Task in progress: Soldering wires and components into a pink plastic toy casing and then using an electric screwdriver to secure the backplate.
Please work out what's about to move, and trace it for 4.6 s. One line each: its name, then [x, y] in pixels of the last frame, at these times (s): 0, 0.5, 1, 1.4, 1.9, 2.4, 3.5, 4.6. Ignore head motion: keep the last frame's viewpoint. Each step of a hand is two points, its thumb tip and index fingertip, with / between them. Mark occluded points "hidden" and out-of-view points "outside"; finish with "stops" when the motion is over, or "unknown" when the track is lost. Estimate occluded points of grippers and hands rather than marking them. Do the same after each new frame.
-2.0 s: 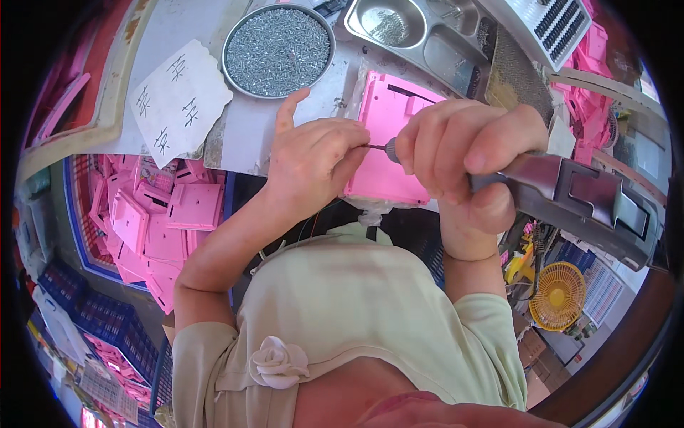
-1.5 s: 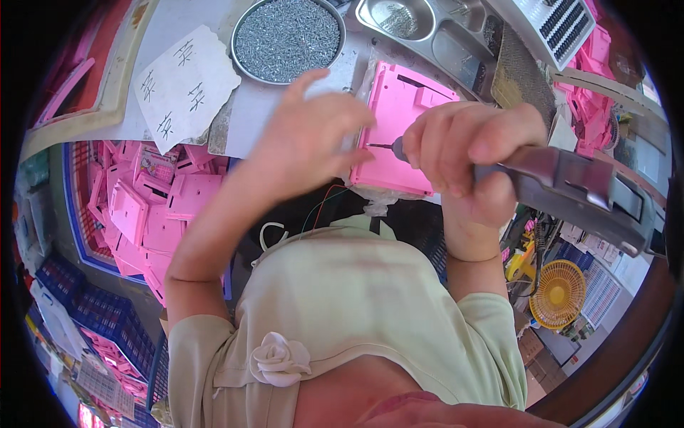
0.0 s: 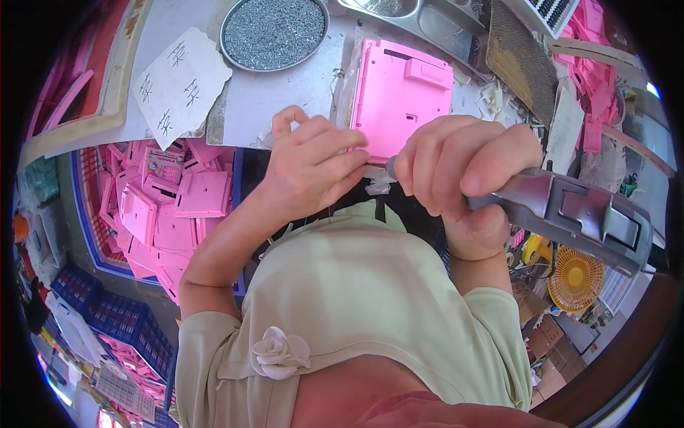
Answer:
grey electric screwdriver: [550, 207] [463, 233] [577, 160] [564, 131] [593, 178] [607, 164] [604, 108] hidden
closed pink toy casing with backplate: [401, 103] [401, 100] [405, 106] [404, 104] [395, 110] [145, 224] hidden hidden
left hand: [353, 168]/[365, 148] [333, 157]/[367, 123] [399, 137]/[426, 120] [394, 139]/[420, 121] [415, 82]/[424, 57] [140, 243]/[135, 254] unknown
right hand: [463, 231]/[470, 181] [352, 198]/[372, 180] [530, 120]/[533, 111] [509, 108]/[509, 105] [567, 168]/[560, 141] [593, 158]/[585, 128] [570, 98]/[575, 64] [436, 108]/[435, 119]

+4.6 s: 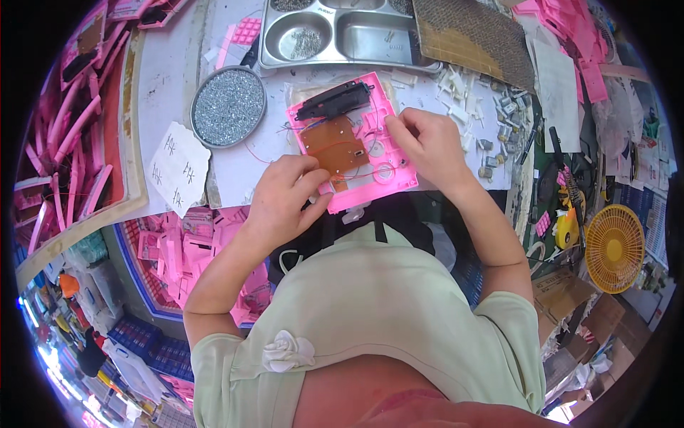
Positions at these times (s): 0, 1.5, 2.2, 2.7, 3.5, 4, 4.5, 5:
left hand: [323, 197]/[325, 177] [313, 162]/[308, 137] [316, 161]/[310, 138] [317, 162]/[310, 139] [377, 223]/[389, 206] [301, 221]/[299, 219] [321, 207]/[321, 189] [319, 205]/[341, 178]
right hand: [388, 123]/[397, 131] [397, 193]/[393, 183] [399, 181]/[394, 175] [398, 189]/[398, 177] [395, 196]/[384, 176] [337, 207]/[325, 189] [360, 198]/[356, 181] [395, 187]/[400, 186]

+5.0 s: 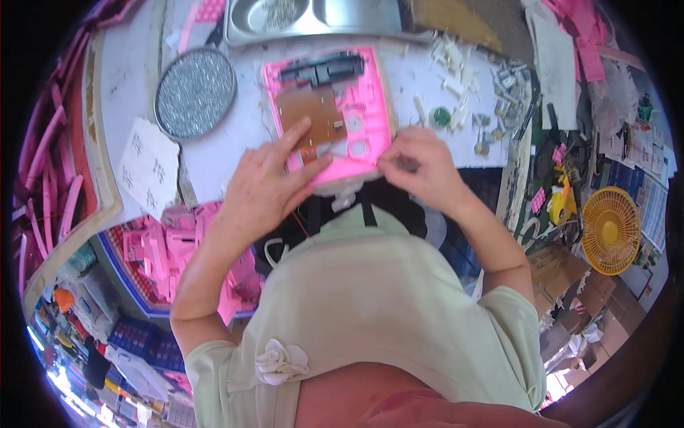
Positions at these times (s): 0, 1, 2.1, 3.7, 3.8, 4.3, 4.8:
white plastic latch with spring: hidden hidden hidden [373, 161] [371, 163] [455, 127] [438, 127]
left hand: [302, 191]/[324, 160] [304, 194]/[325, 158] [303, 195]/[325, 160] [331, 150]/[333, 143] [335, 153]/[336, 146] [361, 109]/[360, 98] [358, 118]/[360, 108]

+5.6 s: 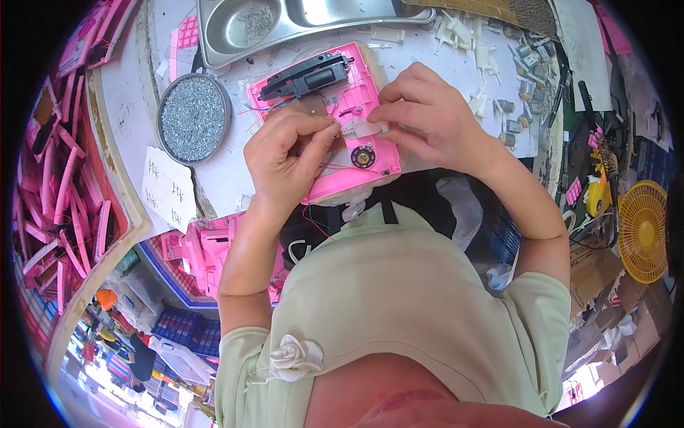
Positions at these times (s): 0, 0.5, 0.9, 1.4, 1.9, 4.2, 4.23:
small grey motor with white cap: hidden hidden hidden [516, 51] [488, 109] stops
left hand: [334, 127]/[327, 124] [336, 129]/[327, 126] [344, 152]/[344, 145] [345, 157]/[349, 140] [466, 96]/[465, 87] outside outside
right hand: [387, 134]/[378, 118] [377, 140]/[365, 124] [507, 64]/[506, 58] [516, 57]/[523, 46] [465, 112]/[479, 80] [491, 133]/[490, 101] [488, 131]/[485, 100]

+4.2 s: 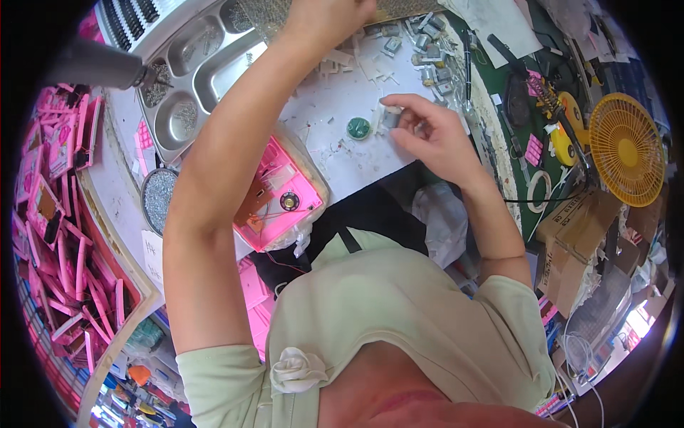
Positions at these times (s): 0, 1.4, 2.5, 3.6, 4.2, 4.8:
small grey motor with white cap: [390, 117] [308, 195] [282, 198] [271, 154] [275, 141] [268, 153]
left hand: outside [304, 213]/[284, 194] [276, 208]/[262, 204] [237, 190]/[229, 186] [278, 169]/[273, 166] [284, 197]/[279, 194]
right hand: [398, 134]/[384, 107] [317, 211]/[291, 182] [294, 202]/[282, 193] [290, 153]/[279, 148] [290, 137]/[282, 130] [286, 151]/[277, 146]

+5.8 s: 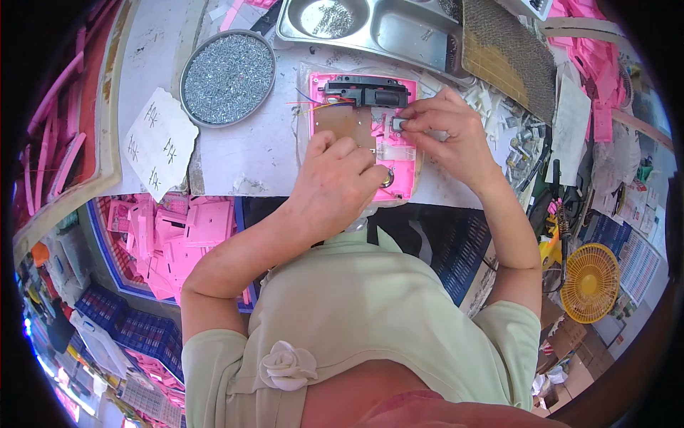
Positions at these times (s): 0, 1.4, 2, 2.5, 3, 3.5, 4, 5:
black-handled soldering iron: hidden hidden hidden hidden [584, 242] [584, 242] [561, 243] [508, 188]
left hand: [372, 181]/[379, 172] [324, 137]/[323, 129] [340, 149]/[342, 149] [308, 136]/[306, 124] [386, 120]/[391, 111] [376, 125]/[382, 117] [390, 134]/[389, 128] [384, 132]/[388, 124]
right hand: [411, 136]/[411, 128] [346, 107]/[346, 99] [373, 145]/[359, 124] [392, 132]/[392, 118] [402, 130]/[404, 117] [501, 182]/[505, 175] [563, 241]/[552, 242] [444, 190]/[459, 175]

